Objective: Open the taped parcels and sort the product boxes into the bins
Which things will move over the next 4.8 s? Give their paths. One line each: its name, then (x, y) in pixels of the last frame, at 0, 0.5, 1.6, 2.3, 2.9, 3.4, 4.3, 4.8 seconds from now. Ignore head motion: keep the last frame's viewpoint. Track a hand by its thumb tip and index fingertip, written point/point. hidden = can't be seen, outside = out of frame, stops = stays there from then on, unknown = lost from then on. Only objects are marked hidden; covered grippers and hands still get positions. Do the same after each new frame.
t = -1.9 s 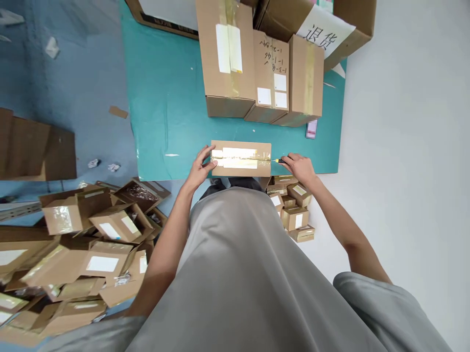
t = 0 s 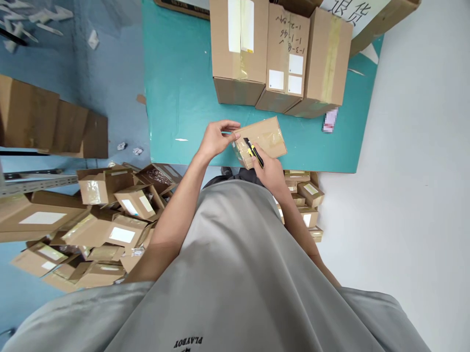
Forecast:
small cardboard parcel: (261, 141) (260, 141) (260, 142) (258, 142) (259, 143) (244, 140) (258, 147) (258, 145)
yellow and black utility knife: (254, 152) (247, 156) (290, 148) (283, 151) (284, 156) (295, 159) (294, 141) (247, 146)
left hand: (239, 136)/(239, 126) (239, 136)/(238, 127) (240, 129)/(241, 123) (276, 152)/(281, 147) (276, 161)/(282, 148) (257, 159)/(265, 138) (236, 154)/(233, 139) (237, 154)/(236, 139)
right hand: (251, 158)/(251, 144) (249, 160)/(245, 145) (287, 149)/(291, 137) (284, 160)/(285, 145) (284, 163)/(286, 150) (291, 162)/(295, 156) (292, 144)/(290, 140) (251, 150)/(246, 143)

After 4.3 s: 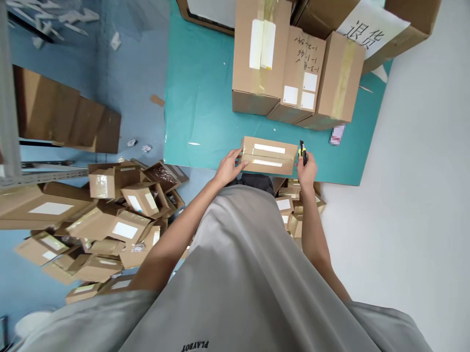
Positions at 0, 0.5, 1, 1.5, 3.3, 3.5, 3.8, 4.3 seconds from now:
yellow and black utility knife: (303, 154) (258, 155) (256, 155) (306, 161) (300, 155) (299, 151) (300, 153) (266, 164)
left hand: (247, 162)/(245, 147) (248, 162)/(248, 147) (248, 162)/(248, 147) (249, 159)/(247, 147) (236, 156)/(229, 139) (250, 162)/(248, 144) (255, 141)/(255, 135) (257, 143)/(257, 136)
right hand: (301, 156)/(299, 151) (263, 160)/(257, 152) (262, 158)/(256, 151) (301, 162)/(295, 162) (296, 157)/(289, 160) (298, 151)/(296, 148) (299, 155)/(298, 148) (267, 171)/(266, 156)

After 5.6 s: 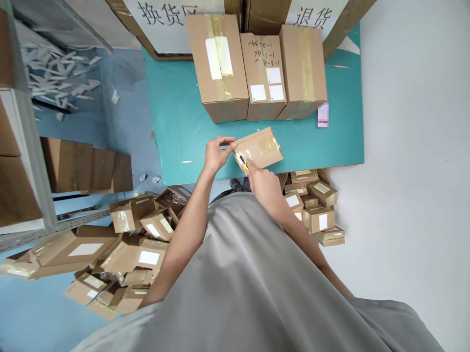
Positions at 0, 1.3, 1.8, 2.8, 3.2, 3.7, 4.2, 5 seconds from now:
small cardboard parcel: (258, 150) (257, 151) (259, 154) (254, 147) (254, 148) (258, 148) (258, 151) (272, 148)
yellow and black utility knife: (245, 164) (240, 170) (242, 174) (279, 149) (280, 148) (310, 146) (291, 157) (291, 157)
left hand: (237, 144)/(235, 140) (235, 142)/(234, 139) (237, 146)/(237, 142) (276, 153)/(277, 142) (276, 153)/(277, 142) (251, 152)/(238, 130) (238, 166)/(235, 158) (241, 147)/(241, 150)
right hand: (250, 175)/(246, 158) (245, 181)/(237, 166) (246, 187)/(239, 172) (282, 157)/(281, 143) (283, 160)/(281, 143) (304, 151)/(314, 141) (296, 142)/(296, 143) (301, 137)/(298, 144)

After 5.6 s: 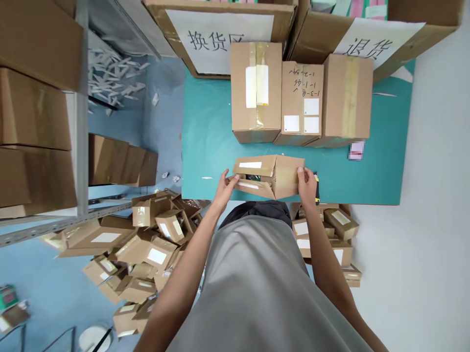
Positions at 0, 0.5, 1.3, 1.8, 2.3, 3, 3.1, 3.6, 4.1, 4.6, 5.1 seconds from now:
small cardboard parcel: (269, 176) (272, 174) (263, 180) (261, 173) (258, 171) (265, 180) stops
clear bubble wrap: hidden (263, 172) (263, 172) (263, 172) (263, 172) (263, 172) (263, 172) (274, 174) (203, 142) (212, 173) (220, 191)
left hand: (238, 176)/(233, 170) (247, 185)/(247, 168) (243, 194)/(236, 171) (250, 195)/(253, 184) (247, 184)/(232, 170) (239, 181)/(236, 176) (252, 178)/(246, 169) (257, 177)/(259, 173) (191, 149)/(190, 142) (219, 175)/(212, 164) (266, 184)/(269, 168)
right hand: (301, 168)/(297, 168) (307, 169)/(298, 174) (290, 161)/(289, 162) (287, 153)/(288, 158) (265, 173)/(277, 153) (305, 172)/(301, 165) (304, 172)/(299, 165) (292, 172)/(290, 166) (220, 138)/(211, 128) (264, 163)/(260, 159) (281, 177)/(275, 174)

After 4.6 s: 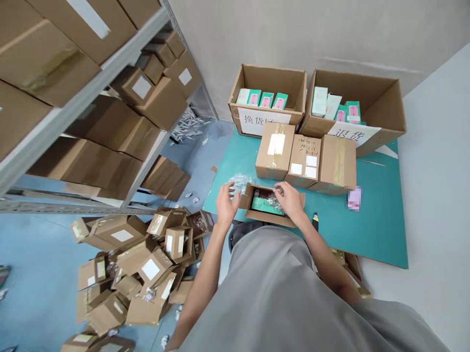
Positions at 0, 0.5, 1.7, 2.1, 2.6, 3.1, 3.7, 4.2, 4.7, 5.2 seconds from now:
clear bubble wrap: (239, 183) (244, 193) stops
green and pink product box: (267, 205) (267, 205) (269, 206) (270, 204) (276, 201) (292, 164) (298, 156) (299, 155) (305, 154) (309, 155)
left hand: (240, 191)/(237, 183) (272, 210)/(276, 198) (259, 207)/(264, 198) (260, 203)/(264, 199) (258, 209)/(264, 194) (283, 176)/(279, 167) (283, 181)/(268, 160) (289, 185)/(274, 170) (300, 190)/(280, 163) (302, 190)/(286, 160)
right hand: (272, 189)/(270, 187) (284, 206)/(280, 203) (280, 210)/(275, 203) (282, 206)/(276, 200) (290, 208)/(287, 189) (305, 135)/(301, 129) (325, 139)/(319, 132) (329, 141)/(320, 128) (333, 138)/(316, 126) (332, 138)/(331, 117)

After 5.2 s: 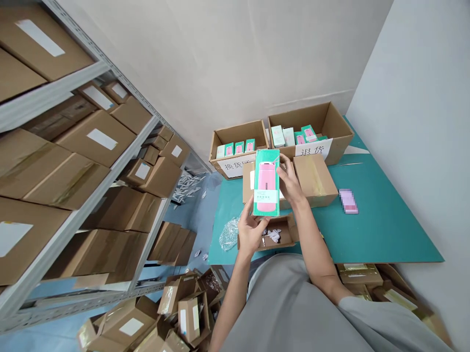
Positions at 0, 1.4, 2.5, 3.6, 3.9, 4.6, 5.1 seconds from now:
green and pink product box: (267, 183) (270, 180) (269, 183) (268, 180) (276, 182) (277, 186) (266, 185)
left hand: (269, 213)/(254, 192) (273, 213)/(262, 202) (264, 213)/(263, 208) (252, 211)/(242, 203) (254, 208)/(262, 207) (273, 215)/(263, 213) (265, 216)/(258, 210)
right hand: (275, 166)/(275, 150) (278, 164)/(268, 165) (281, 168)/(272, 173) (275, 166)/(281, 156) (286, 165)/(286, 160) (288, 168)/(286, 159) (282, 170)/(281, 163)

